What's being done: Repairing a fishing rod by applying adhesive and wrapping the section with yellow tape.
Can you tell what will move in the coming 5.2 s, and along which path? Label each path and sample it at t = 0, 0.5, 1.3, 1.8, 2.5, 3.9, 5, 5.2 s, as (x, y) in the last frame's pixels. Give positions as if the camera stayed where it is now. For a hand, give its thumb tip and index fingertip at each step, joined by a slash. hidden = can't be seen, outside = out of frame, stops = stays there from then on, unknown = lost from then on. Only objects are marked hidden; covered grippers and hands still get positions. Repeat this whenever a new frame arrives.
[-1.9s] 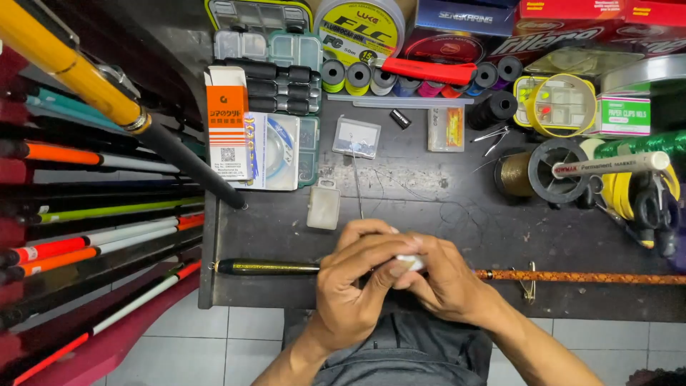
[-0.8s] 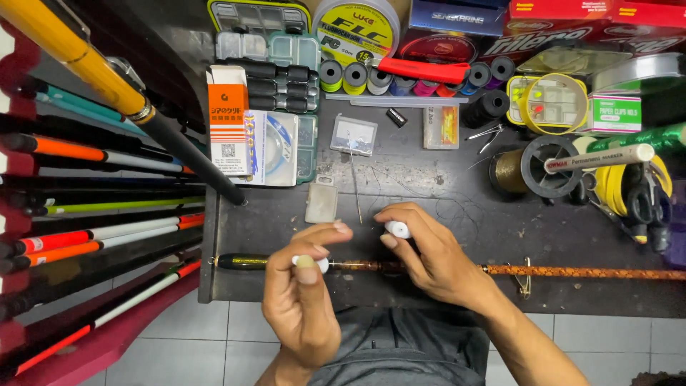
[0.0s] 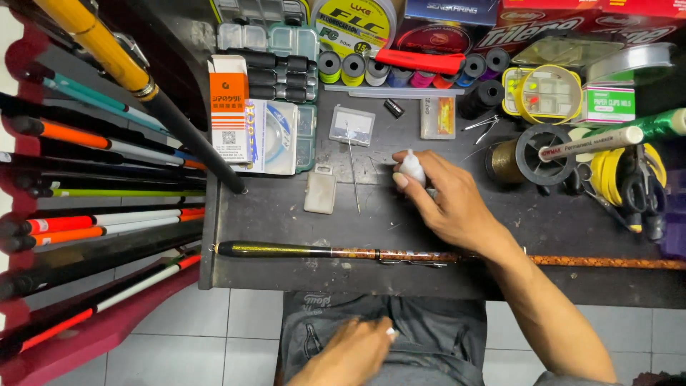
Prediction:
small white glue bottle: (412, 169) (399, 151) (396, 140) (396, 139) (413, 149) (414, 231) (443, 296) (450, 307)
white glue bottle cap: (391, 332) (341, 317) (343, 312) (344, 310) (343, 311) (376, 295) (428, 286) (434, 297)
left hand: (387, 339)/(382, 340) (346, 315)/(347, 311) (349, 309)/(349, 303) (349, 309)/(349, 302) (349, 309)/(349, 301) (381, 298)/(382, 275) (439, 289)/(441, 277) (448, 301)/(447, 290)
right hand: (400, 182)/(398, 166) (388, 157)/(393, 150) (383, 142)/(396, 142) (383, 142)/(398, 142) (403, 153)/(400, 152) (410, 232)/(410, 215) (428, 301)/(427, 290) (434, 309)/(432, 299)

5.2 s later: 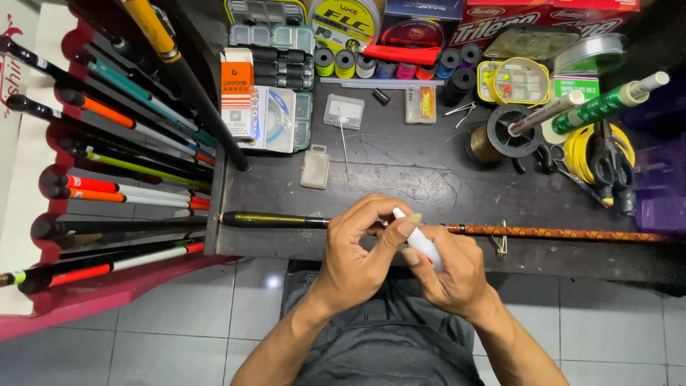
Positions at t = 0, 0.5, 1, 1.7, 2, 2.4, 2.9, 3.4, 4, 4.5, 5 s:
small white glue bottle: (424, 249) (429, 262) (419, 255) (342, 74) (326, 75) stops
white glue bottle cap: (401, 217) (413, 234) (401, 232) (350, 54) (328, 58) (325, 63) stops
long thin metal needle: (345, 154) (345, 154) (345, 154) (345, 154) (345, 154) (345, 154) (345, 154) (359, 157) (473, 204) (501, 268) outside
orange patterned fishing rod: (463, 229) (463, 229) (463, 229) (463, 229) (463, 229) (463, 229) (463, 229) (463, 229) (456, 231) (459, 239) (468, 265)
left hand: (412, 219)/(414, 216) (421, 243)/(428, 243) (407, 239)/(416, 232) (320, 283)/(324, 286) (325, 288)/(325, 294) (324, 283)/(321, 299) (326, 282)/(322, 298) (331, 286)/(329, 295) (353, 244)/(341, 223) (336, 234)/(331, 229) (309, 277)/(307, 268)
right hand: (410, 249)/(409, 244) (416, 266)/(413, 245) (406, 259)/(401, 247) (336, 78)/(350, 75) (319, 79)/(337, 78) (318, 83)/(322, 67) (340, 138)/(357, 142) (354, 153)/(366, 165) (463, 210)/(462, 211) (511, 255)/(509, 255) outside/(618, 383)

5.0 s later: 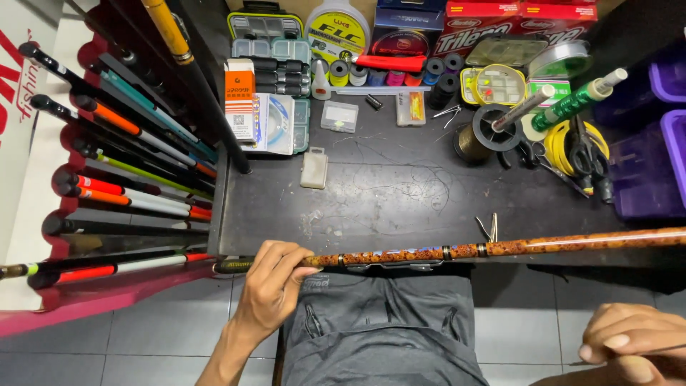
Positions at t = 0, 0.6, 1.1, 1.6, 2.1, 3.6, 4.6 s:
long thin metal needle: (632, 354) (456, 200) (385, 132) (384, 124) (383, 116) (453, 288) (397, 150)
orange patterned fishing rod: (463, 251) (403, 208) (399, 189) (373, 126) (384, 119) (481, 95) (487, 124)
left hand: (312, 264)/(310, 255) (307, 288)/(313, 276) (302, 283)/(310, 269) (303, 273)/(310, 257) (308, 274)/(315, 259) (364, 302)/(379, 289) (357, 296)/(368, 283)
right hand: (632, 359)/(608, 340) (456, 201)/(452, 207) (383, 134)/(384, 144) (386, 133)/(389, 140) (387, 135)/(398, 148) (460, 294)/(465, 288) (401, 152)/(403, 158)

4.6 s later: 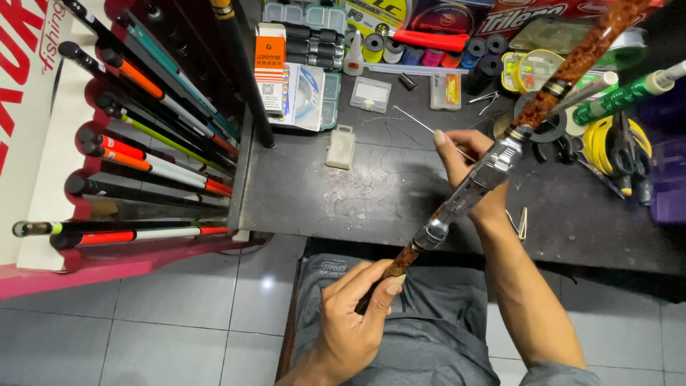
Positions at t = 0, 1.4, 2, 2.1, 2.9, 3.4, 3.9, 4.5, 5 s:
long thin metal needle: (434, 133) (469, 186) (485, 280) (481, 275) (467, 163) (421, 117) (423, 118) (516, 285) (482, 283)
orange patterned fishing rod: (538, 112) (554, 106) (573, 114) (575, 114) (558, 110) (555, 114) (554, 106) (565, 101) (569, 103)
left hand: (393, 281)/(402, 268) (396, 270)/(396, 249) (411, 279)/(409, 254) (412, 279)/(410, 254) (406, 275)/(404, 252) (404, 270)/(404, 248) (403, 266)/(402, 246) (410, 273)/(408, 249) (413, 277)/(411, 252)
right hand: (439, 136)/(439, 142) (478, 190)/(475, 199) (497, 289)/(499, 285) (496, 287)/(499, 283) (475, 168)/(472, 175) (415, 113)/(417, 123) (417, 113)/(420, 122) (524, 288)/(525, 286) (491, 291)/(495, 287)

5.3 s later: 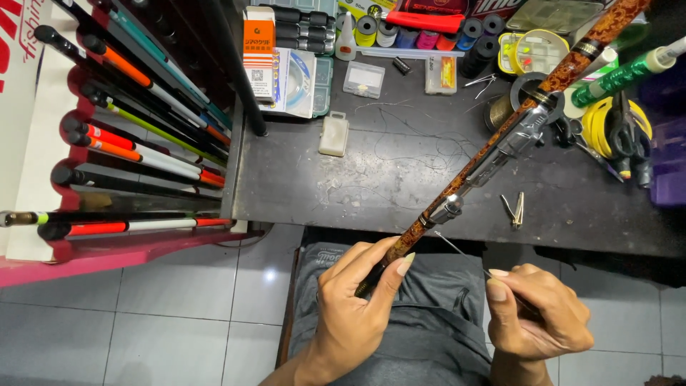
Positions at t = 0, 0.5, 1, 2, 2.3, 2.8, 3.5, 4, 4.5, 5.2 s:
long thin metal needle: (485, 270) (503, 271) (461, 135) (425, 110) (511, 211) (488, 284) (495, 284) (533, 250) (470, 189) (418, 111)
orange patterned fishing rod: (563, 75) (564, 79) (561, 89) (551, 88) (567, 88) (582, 101) (581, 101) (574, 104) (554, 100) (574, 130)
left hand: (405, 262)/(403, 237) (403, 264)/(405, 240) (402, 268)/(402, 245) (394, 255)/(396, 240) (399, 262)/(400, 246) (411, 280)/(415, 266) (411, 281)/(414, 268) (413, 283)/(404, 251) (400, 274)/(402, 253) (401, 276)/(398, 255)
right hand: (495, 280)/(500, 275) (515, 277)/(512, 273) (467, 139)/(467, 147) (430, 110)/(432, 120) (516, 209)/(512, 219) (499, 296)/(503, 290) (505, 297)/(509, 289) (541, 256)/(532, 258) (479, 194)/(478, 203) (422, 110)/(424, 119)

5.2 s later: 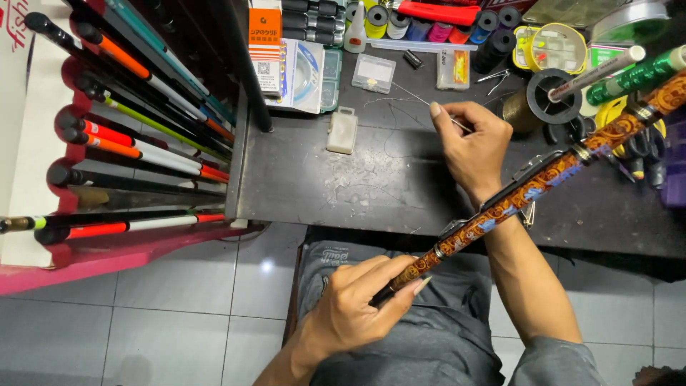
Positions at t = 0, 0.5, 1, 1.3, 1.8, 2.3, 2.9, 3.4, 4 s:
long thin metal needle: (432, 107) (427, 97) (468, 141) (550, 270) (500, 308) (515, 309) (518, 197) (446, 118) (434, 104)
orange patterned fishing rod: (611, 134) (607, 130) (600, 120) (610, 123) (631, 129) (630, 130) (609, 144) (501, 171) (425, 183)
left hand: (419, 283)/(416, 261) (415, 275)/(413, 254) (415, 278)/(414, 255) (423, 286)/(418, 263) (435, 297)/(433, 274) (433, 298)/(431, 276) (421, 294)/(418, 277) (378, 287)/(374, 276) (341, 284)/(332, 275)
right hand: (436, 106)/(437, 115) (422, 92)/(425, 103) (477, 145)/(478, 154) (558, 271)/(552, 274) (514, 322)/(517, 313) (530, 325)/(531, 315) (526, 207)/(520, 214) (445, 114)/(451, 125) (427, 113)/(434, 126)

